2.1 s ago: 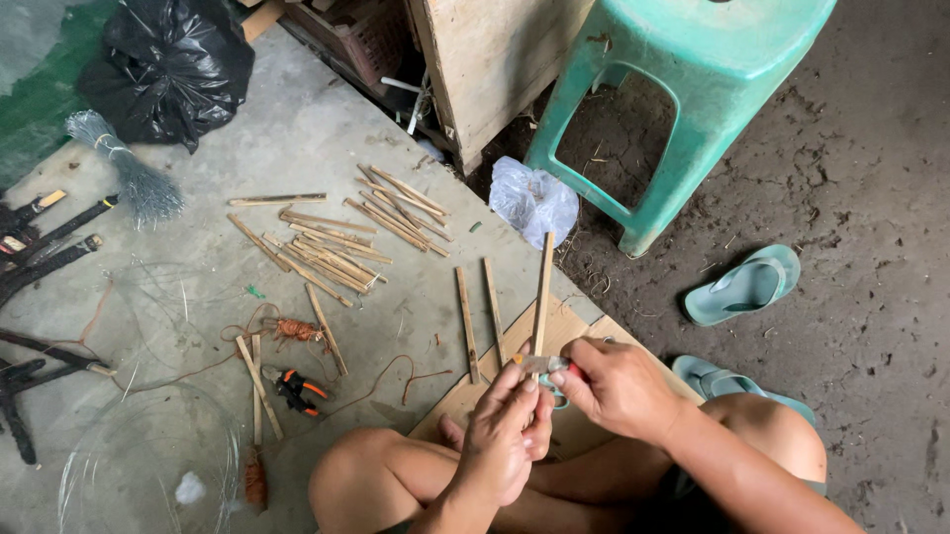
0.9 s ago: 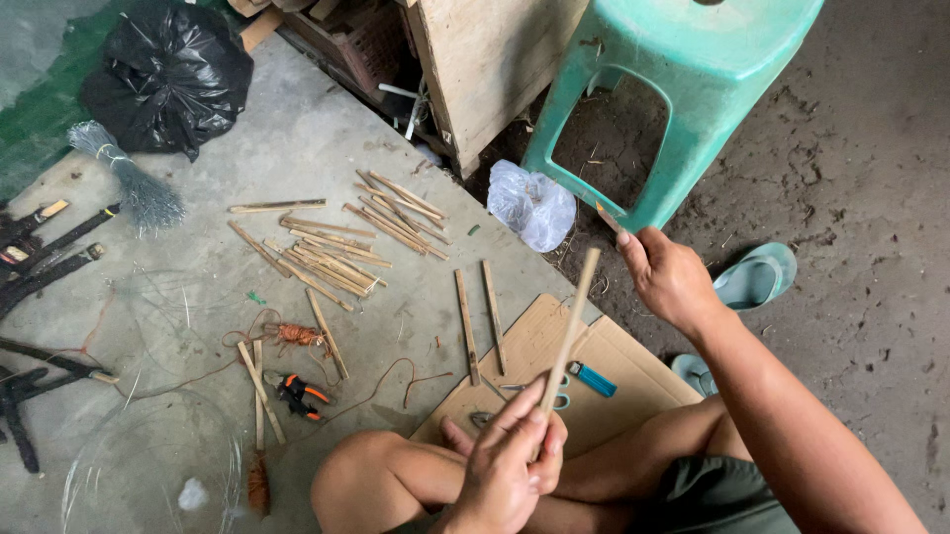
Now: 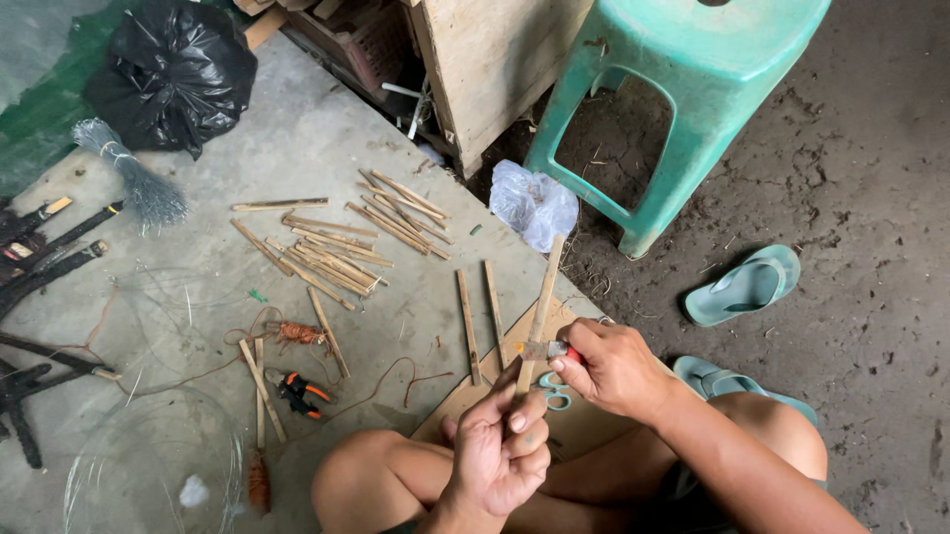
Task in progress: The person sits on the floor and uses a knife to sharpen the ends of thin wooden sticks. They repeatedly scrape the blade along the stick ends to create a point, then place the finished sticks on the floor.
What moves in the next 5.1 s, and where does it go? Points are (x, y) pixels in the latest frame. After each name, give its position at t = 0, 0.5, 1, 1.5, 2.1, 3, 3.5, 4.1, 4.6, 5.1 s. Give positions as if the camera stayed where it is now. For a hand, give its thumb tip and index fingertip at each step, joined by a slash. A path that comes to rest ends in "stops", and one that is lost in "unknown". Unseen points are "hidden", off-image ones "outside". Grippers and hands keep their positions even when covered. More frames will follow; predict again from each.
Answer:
red-handled utility knife: (564, 352) (632, 208) (612, 270) (567, 356) (659, 272) (562, 332) (546, 321) (562, 290) (576, 314) (611, 256)
pale thin wooden stick: (537, 319) (579, 354) (567, 347) (543, 321) (575, 346) (502, 310) (526, 320) (531, 327) (540, 330) (562, 350)
left hand: (513, 389)/(534, 359) (530, 427)/(564, 385) (538, 401)/(562, 374) (519, 392)/(535, 357) (524, 393)/(551, 377) (489, 343)/(508, 311) (514, 366)/(525, 329) (521, 373)/(535, 341) (531, 376)/(542, 348) (553, 405)/(562, 368)
right hand: (557, 360)/(573, 349) (635, 227)/(639, 252) (586, 267)/(594, 286) (557, 365)/(584, 359) (637, 276)/(625, 271) (560, 344)/(566, 339) (546, 339)/(564, 333) (563, 296)/(584, 290) (576, 324)/(594, 319) (620, 272)/(632, 281)

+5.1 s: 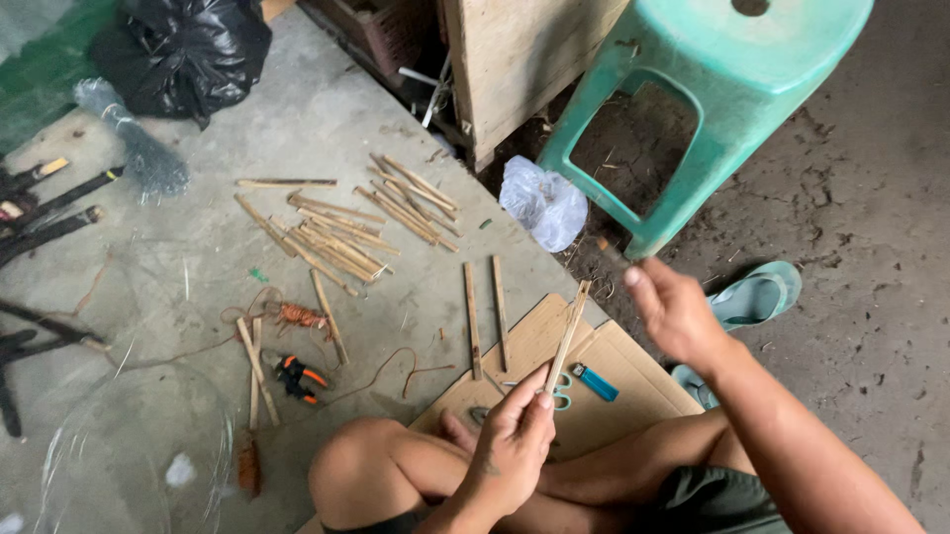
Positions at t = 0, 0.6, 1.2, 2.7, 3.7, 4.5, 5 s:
red-handled utility knife: (617, 258) (644, 243) (579, 319) (584, 334) (621, 299) (577, 326) (597, 329)
pale thin wooden stick: (564, 349) (575, 370) (555, 350) (553, 364) (565, 382) (551, 346) (546, 333)
left hand: (552, 403)/(562, 367) (549, 419)/(560, 388) (539, 388)/(558, 366) (531, 404)/(553, 384) (541, 398)/(571, 388) (533, 388)/(547, 355) (525, 379)/(541, 349)
right hand: (626, 275)/(637, 285) (640, 257)/(646, 260) (575, 331)/(600, 325) (581, 342)/(599, 330) (599, 302)/(589, 293) (575, 341)/(597, 340) (598, 337)/(617, 344)

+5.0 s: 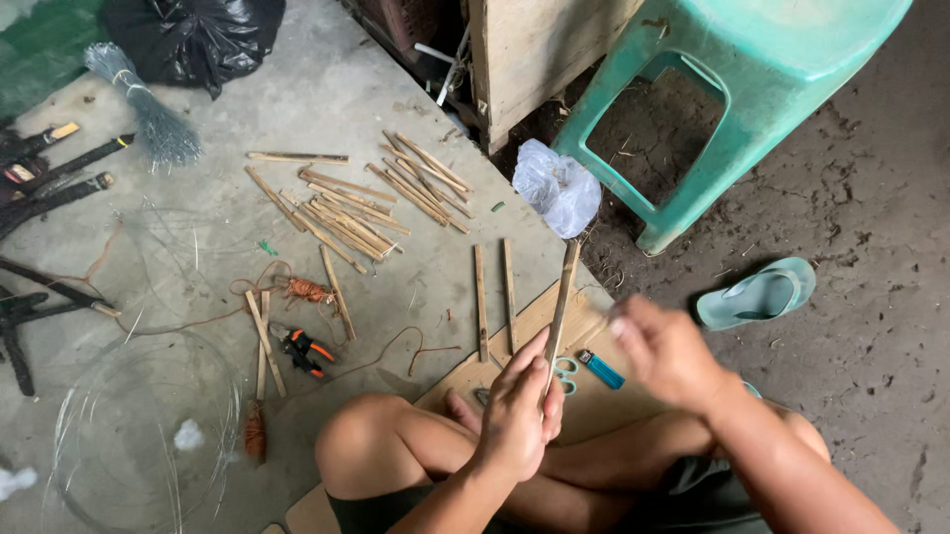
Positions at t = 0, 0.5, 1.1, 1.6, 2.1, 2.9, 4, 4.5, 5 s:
red-handled utility knife: (612, 314) (599, 270) (637, 253) (569, 351) (581, 327) (626, 286) (578, 338) (608, 308) (655, 251)
pale thin wooden stick: (560, 316) (567, 331) (590, 322) (562, 286) (563, 305) (576, 378) (558, 374) (581, 351) (581, 347)
left hand: (537, 361)/(553, 332) (547, 392)/(566, 363) (560, 369)/(588, 357) (535, 347)/(550, 324) (538, 371)/(548, 341) (567, 380)/(593, 349) (543, 360)/(556, 329) (566, 379)/(572, 331) (571, 393)/(575, 349)
right hand: (612, 322)/(631, 331) (615, 273)/(631, 277) (609, 247)/(613, 259) (566, 366)/(587, 357) (576, 342)/(600, 338) (602, 281)/(596, 277) (569, 355)/(588, 344) (614, 322)/(633, 324) (660, 267)/(671, 285)

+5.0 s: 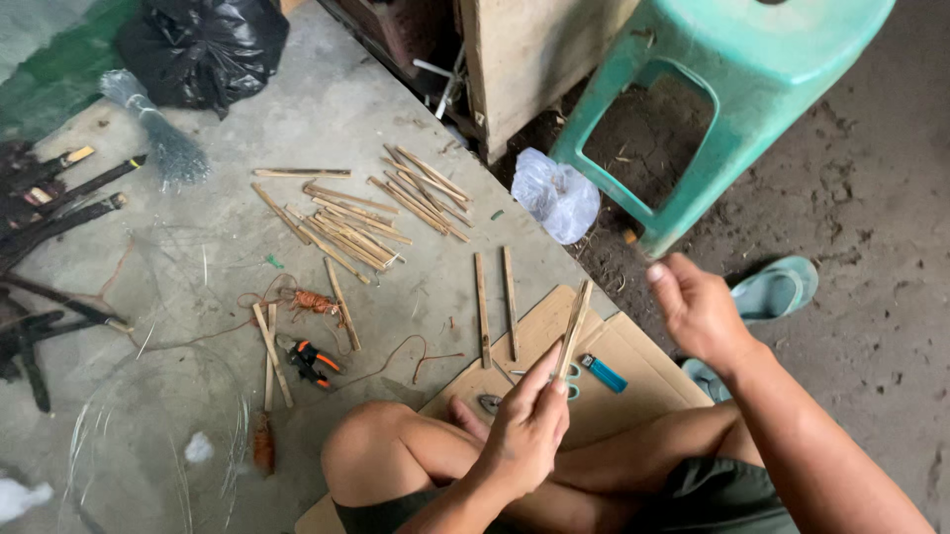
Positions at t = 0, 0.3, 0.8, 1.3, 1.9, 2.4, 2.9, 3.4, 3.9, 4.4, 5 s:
red-handled utility knife: (643, 254) (600, 312) (633, 252) (655, 272) (638, 283) (660, 330) (676, 338) (655, 341) (596, 319) (604, 308) (597, 326)
pale thin wooden stick: (568, 349) (568, 349) (573, 352) (592, 368) (569, 370) (498, 342) (464, 329) (464, 313) stops
brownish thin wooden stick: (511, 304) (511, 304) (511, 304) (511, 304) (511, 304) (511, 304) (511, 304) (498, 288) (605, 190) (707, 247) (694, 310)
left hand: (566, 396)/(569, 353) (567, 387)/(572, 343) (561, 374)/(585, 345) (588, 395)/(602, 386) (570, 376)/(588, 367) (510, 352)/(511, 345) (469, 337)/(465, 336) (507, 343)/(492, 338) (527, 313)/(544, 303) (527, 331)/(547, 319) (516, 332)/(541, 341)
right hand: (649, 269)/(661, 286) (595, 330)/(620, 321) (636, 272)/(623, 270) (621, 283)/(615, 265) (601, 285)/(596, 281) (641, 318)/(631, 311) (664, 323)/(654, 323) (644, 331)/(639, 327) (587, 325)/(588, 323) (599, 308)/(593, 310) (589, 331)/(602, 331)

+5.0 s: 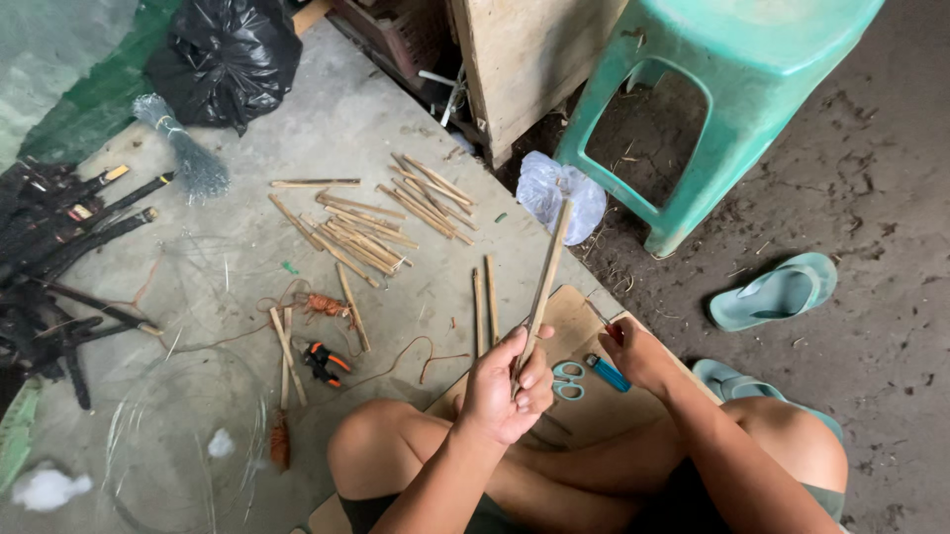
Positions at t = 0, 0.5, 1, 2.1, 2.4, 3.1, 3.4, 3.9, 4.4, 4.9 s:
red-handled utility knife: (609, 326) (610, 335) (624, 362) stops
brownish thin wooden stick: (543, 294) (544, 283) (457, 280) (427, 309) (420, 320) (453, 323) (475, 318) (383, 348) (162, 395) (230, 372)
gray metal pliers: (548, 429) (548, 429) (548, 429) (547, 406) (544, 396) (553, 377) (554, 377) (562, 378) (557, 417) (564, 427)
left hand: (518, 331)/(542, 340) (511, 334)/(537, 340) (481, 335)/(486, 338) (491, 357)/(489, 346) (496, 360)/(496, 351) (502, 349)/(497, 349) (505, 350)/(500, 348) (507, 356)/(503, 352) (298, 394)/(313, 394) (338, 375)/(314, 385)
right hand: (601, 331)/(615, 332) (606, 350)/(622, 336) (564, 407)/(562, 392) (555, 441)/(528, 436) (554, 432)/(536, 436) (564, 394)/(556, 371) (545, 396)/(545, 389) (535, 410)/(539, 425) (554, 447)/(542, 408) (549, 453)/(542, 410)

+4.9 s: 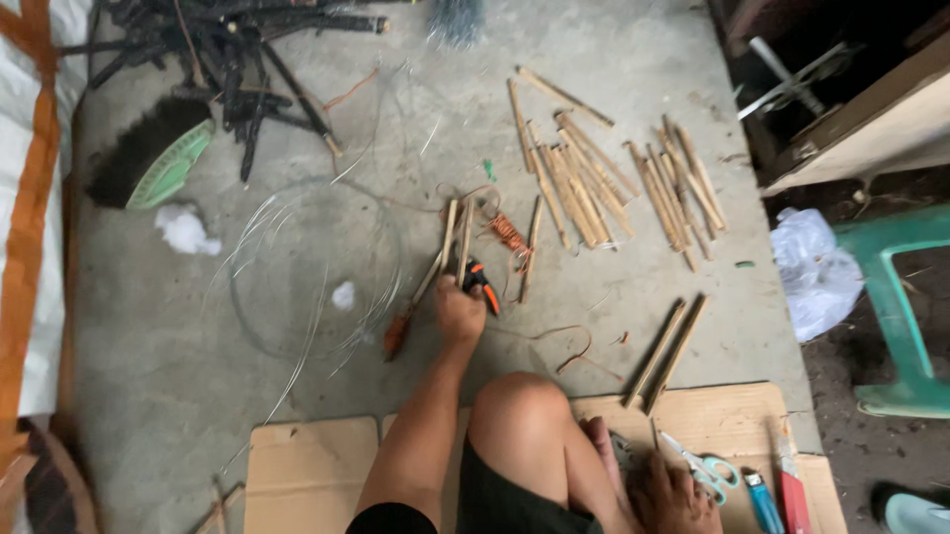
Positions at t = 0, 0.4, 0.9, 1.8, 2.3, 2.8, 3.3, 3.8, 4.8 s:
brownish thin wooden stick: (465, 245) (446, 221) (760, 302) (820, 379) (858, 396) (820, 384) (775, 353) (757, 340) (775, 353)
orange and black cutters: (478, 285) (458, 268) (749, 386) (823, 452) (815, 453) (816, 445) (781, 422) (762, 435) (822, 461)
left hand: (477, 283)/(450, 277) (454, 266)/(440, 260) (725, 396)/(736, 362) (761, 441)/(779, 419) (796, 470)/(811, 440) (785, 465)/(791, 438) (739, 412)/(739, 382) (712, 407)/(713, 388) (724, 424)/(730, 401)
right hand: (632, 489)/(653, 448) (641, 430)/(654, 406) (727, 431)/(716, 364) (811, 487)/(904, 429) (823, 486)/(878, 431) (818, 468)/(858, 432) (787, 470)/(805, 406) (755, 467)/(793, 428) (799, 468)/(864, 429)

